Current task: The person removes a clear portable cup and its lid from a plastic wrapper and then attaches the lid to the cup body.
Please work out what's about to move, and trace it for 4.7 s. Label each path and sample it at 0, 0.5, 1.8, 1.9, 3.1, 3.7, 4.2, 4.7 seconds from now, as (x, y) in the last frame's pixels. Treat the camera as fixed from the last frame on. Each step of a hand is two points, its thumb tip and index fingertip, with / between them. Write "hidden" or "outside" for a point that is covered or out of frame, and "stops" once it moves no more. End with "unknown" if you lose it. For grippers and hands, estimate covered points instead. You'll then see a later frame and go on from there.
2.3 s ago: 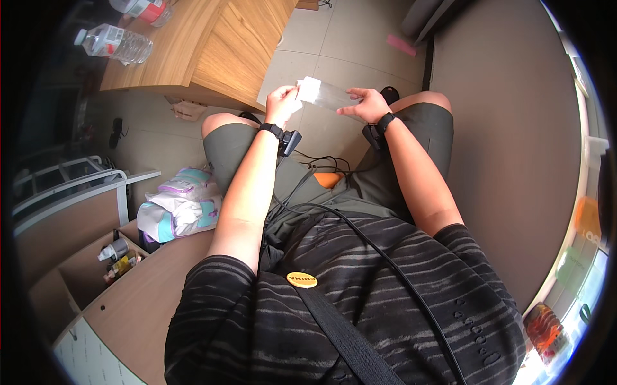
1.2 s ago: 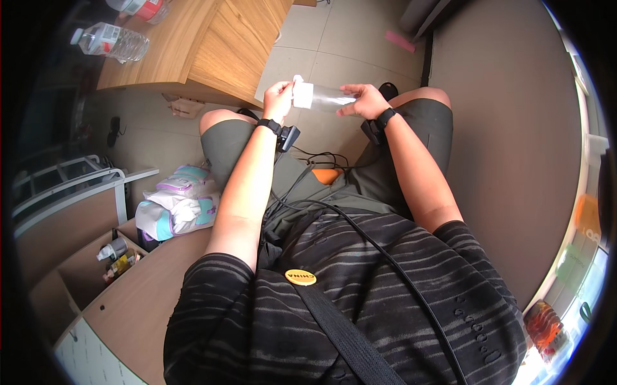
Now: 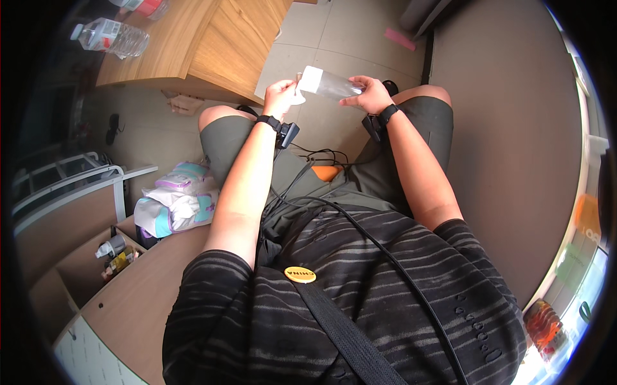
clear portable cup with white lid: (332, 86) (329, 91) (333, 74) (333, 74) (333, 85) (326, 96) (339, 86) (334, 64)
small white tissue: (298, 93) (294, 91) (291, 85) (291, 85) (295, 89) (294, 81) (324, 89) (337, 65)
left hand: (297, 81)/(299, 83) (297, 82)/(300, 83) (281, 73)/(292, 75) (282, 73)/(293, 76) (297, 79)/(301, 80) (297, 77)/(299, 78) (330, 92)/(330, 91) (345, 85)/(341, 81)
right hand: (342, 104)/(348, 82) (343, 108)/(350, 84) (342, 94)/(355, 71) (341, 94)/(354, 72) (346, 102)/(352, 78) (341, 110)/(339, 84) (344, 86)/(351, 96) (341, 63)/(330, 77)

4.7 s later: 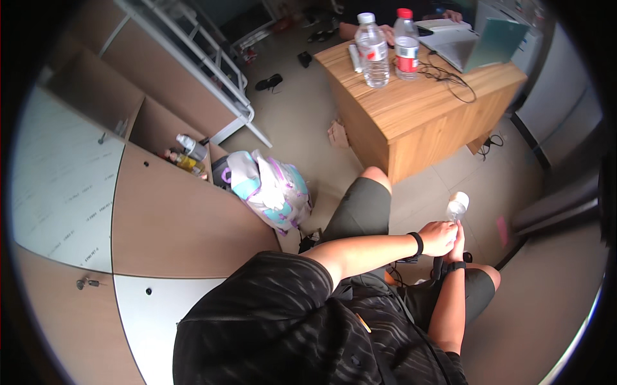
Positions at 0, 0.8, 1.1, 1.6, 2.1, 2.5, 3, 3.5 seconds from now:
clear portable cup with white lid: (454, 218) (490, 212) (490, 217) (473, 206) (479, 209) (484, 215) (500, 228) (488, 224)
small white tissue: (456, 221) (495, 206) (494, 201) (490, 192) (477, 226) (495, 213) (494, 224) (489, 226)
left hand: (450, 239)/(450, 233) (493, 212)/(489, 206) (486, 233)/(486, 226) (491, 197)/(493, 189) (477, 228)/(480, 225) (497, 215)/(497, 213) (495, 225)/(496, 223) (487, 226)/(490, 224)
right hand: (459, 221)/(445, 224) (493, 221)/(476, 219) (492, 221)/(479, 213) (483, 215)/(466, 207) (484, 215)/(471, 204) (496, 222)/(482, 205) (508, 232)/(498, 219) (499, 226)/(485, 216)

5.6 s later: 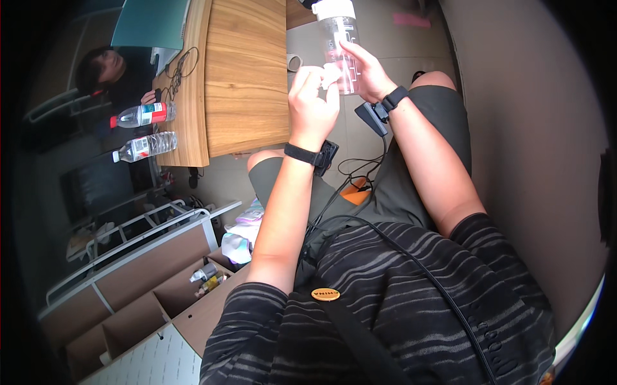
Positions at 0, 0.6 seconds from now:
clear portable cup with white lid: (341, 47) (329, 53)

